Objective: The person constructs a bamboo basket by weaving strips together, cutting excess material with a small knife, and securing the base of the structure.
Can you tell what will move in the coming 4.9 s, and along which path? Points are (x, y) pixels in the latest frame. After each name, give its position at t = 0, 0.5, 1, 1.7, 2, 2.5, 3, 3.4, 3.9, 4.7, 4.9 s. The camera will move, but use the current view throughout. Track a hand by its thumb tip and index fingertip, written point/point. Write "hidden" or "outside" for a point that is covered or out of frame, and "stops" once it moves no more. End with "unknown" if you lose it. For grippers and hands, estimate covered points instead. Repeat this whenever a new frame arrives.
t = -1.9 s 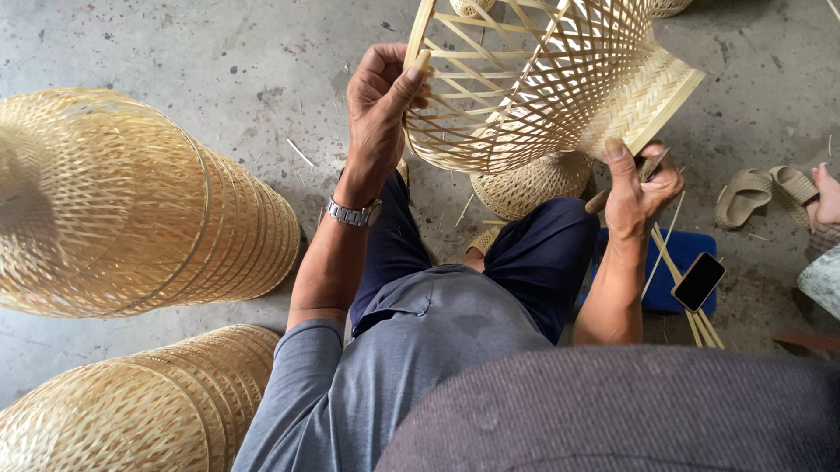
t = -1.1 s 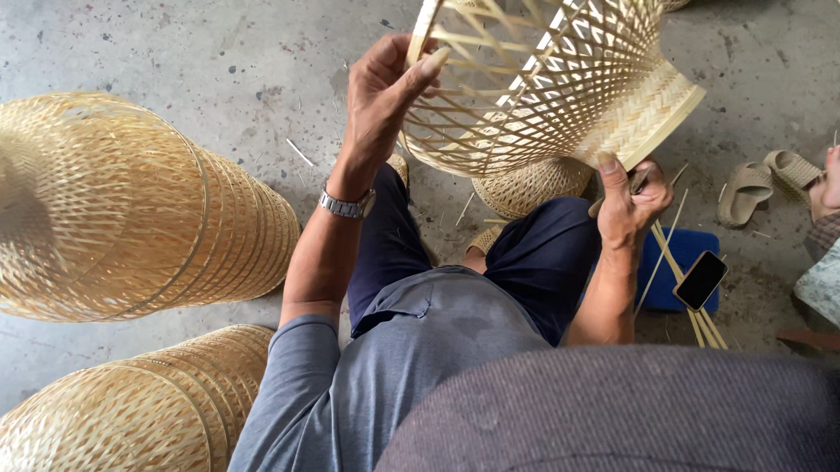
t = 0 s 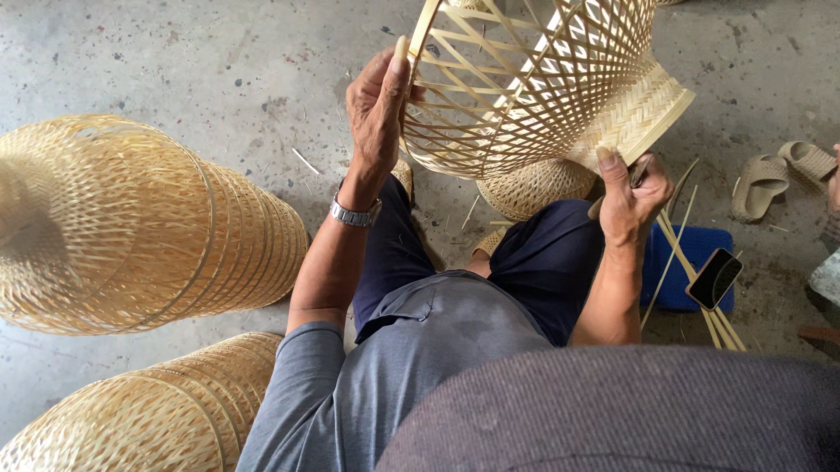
open-weave bamboo basket: (538, 81) (547, 85) (548, 80) (492, 39) (485, 32) (492, 34) (493, 38) (499, 37) (496, 35) (484, 59) (499, 63)
wooden-handled knife: (622, 189) (628, 191) (638, 193) (577, 148) (570, 136) (573, 131) (605, 111) (575, 133) (573, 123) (648, 96) (631, 141)
left hand: (402, 69)/(417, 49) (409, 71)/(423, 50) (411, 72)/(424, 50) (396, 61)/(404, 32) (389, 61)/(397, 32) (386, 64)/(396, 36) (380, 57)/(392, 31) (382, 54)/(392, 26) (383, 50)/(395, 26) (328, 52)/(343, 28) (324, 54)/(339, 33)
right hand: (606, 154)/(612, 169) (614, 156)/(618, 160) (639, 148)/(643, 154) (472, 113)/(503, 54) (444, 96)/(462, 27) (473, 76)/(444, 45) (488, 71)/(454, 47) (452, 93)/(442, 41) (466, 75)/(434, 42) (622, 53)/(639, 50) (610, 101)/(621, 109)

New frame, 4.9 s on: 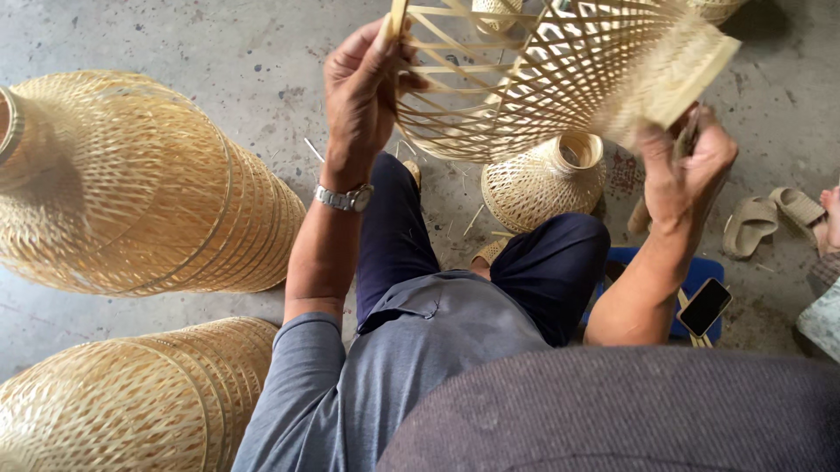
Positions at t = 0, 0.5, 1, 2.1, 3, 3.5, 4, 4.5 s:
open-weave bamboo basket: (551, 72) (561, 71) (567, 72) (512, 39) (524, 56) (525, 47) (522, 41) (513, 52)
wooden-handled knife: (667, 165) (673, 161) (678, 162) (647, 130) (657, 131) (625, 145) (622, 127) (657, 151)
left hand: (381, 41)/(399, 22) (400, 60)/(409, 24) (415, 69)/(421, 33) (403, 53)/(411, 34) (407, 47)/(419, 35) (414, 47)/(423, 31) (409, 45)/(419, 31) (398, 43)/(408, 24)
right hand: (653, 123)/(660, 133) (647, 114)/(660, 120) (653, 112)/(665, 117) (511, 79)/(526, 16) (537, 86)/(507, 53) (499, 92)/(494, 37) (510, 82)/(477, 54) (570, 73)/(570, 47)

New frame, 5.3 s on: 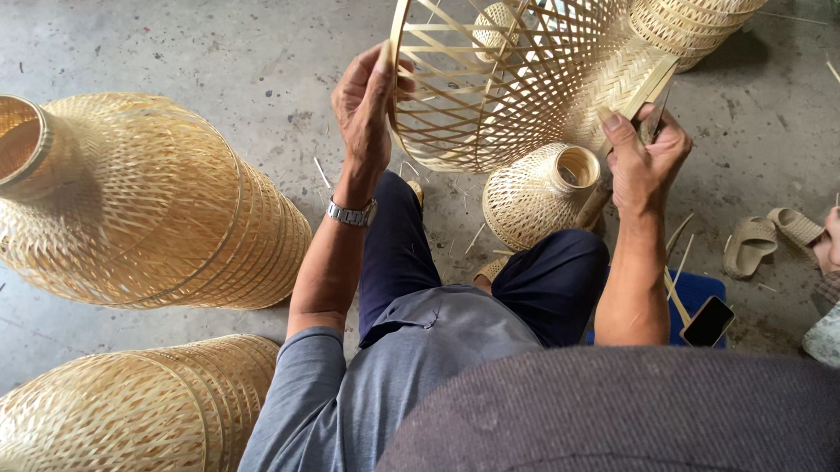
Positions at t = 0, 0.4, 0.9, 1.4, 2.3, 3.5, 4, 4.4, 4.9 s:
open-weave bamboo basket: (525, 72) (527, 74) (541, 73) (539, 80) (537, 84) (545, 79) (548, 80) (542, 80) (550, 81)
wooden-handled knife: (627, 155) (626, 158) (634, 170) (626, 180) (635, 164) (629, 172) stops
left hand: (385, 68)/(394, 45) (396, 63)/(400, 48) (389, 65)/(406, 45) (407, 56)/(415, 43) (403, 68)/(418, 56) (409, 64)/(426, 50) (413, 66)/(431, 56) (409, 69)/(424, 58) (418, 71)/(435, 56)
right hand: (609, 114)/(617, 128) (602, 118)/(605, 127) (618, 128)/(621, 136) (607, 134)/(615, 142) (605, 139)/(618, 159) (596, 144)/(612, 161) (607, 147)/(622, 174) (597, 148)/(606, 156) (605, 148)/(621, 180)

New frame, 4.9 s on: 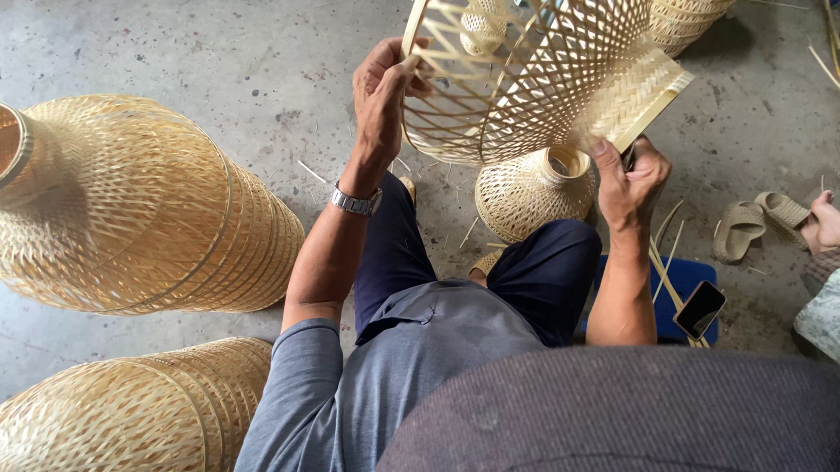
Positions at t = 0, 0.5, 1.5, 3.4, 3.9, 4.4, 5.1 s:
open-weave bamboo basket: (541, 71) (545, 70) (554, 69) (515, 69) (516, 65) (523, 59) (536, 68)
wooden-handled knife: (627, 163) (631, 167) (637, 166) hidden (668, 81) (633, 102) (644, 122)
left hand: (407, 62)/(424, 47) (404, 71)/(423, 53) (412, 50)/(432, 41) (404, 100)/(427, 95) (418, 98)/(429, 88) (393, 68)/(408, 60) (385, 48)/(412, 38)
right hand: (597, 138)/(614, 170) (601, 139)/(614, 167) (614, 128)/(624, 147) unknown

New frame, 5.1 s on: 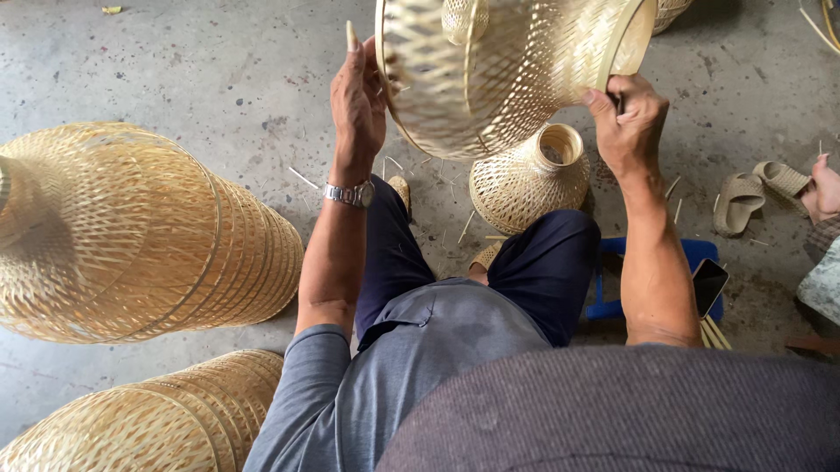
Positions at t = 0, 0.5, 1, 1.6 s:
open-weave bamboo basket: (505, 63) (515, 60) (517, 68) (520, 72)
wooden-handled knife: (618, 108) (618, 132) (609, 154) (604, 168)
left hand: (352, 56)/(379, 44) (388, 104)/(399, 92) (398, 68)/(400, 34) (390, 86)/(389, 55)
right hand: (584, 87)/(600, 112) (608, 84)/(616, 114) (597, 114)/(612, 150) (593, 132)/(597, 152)

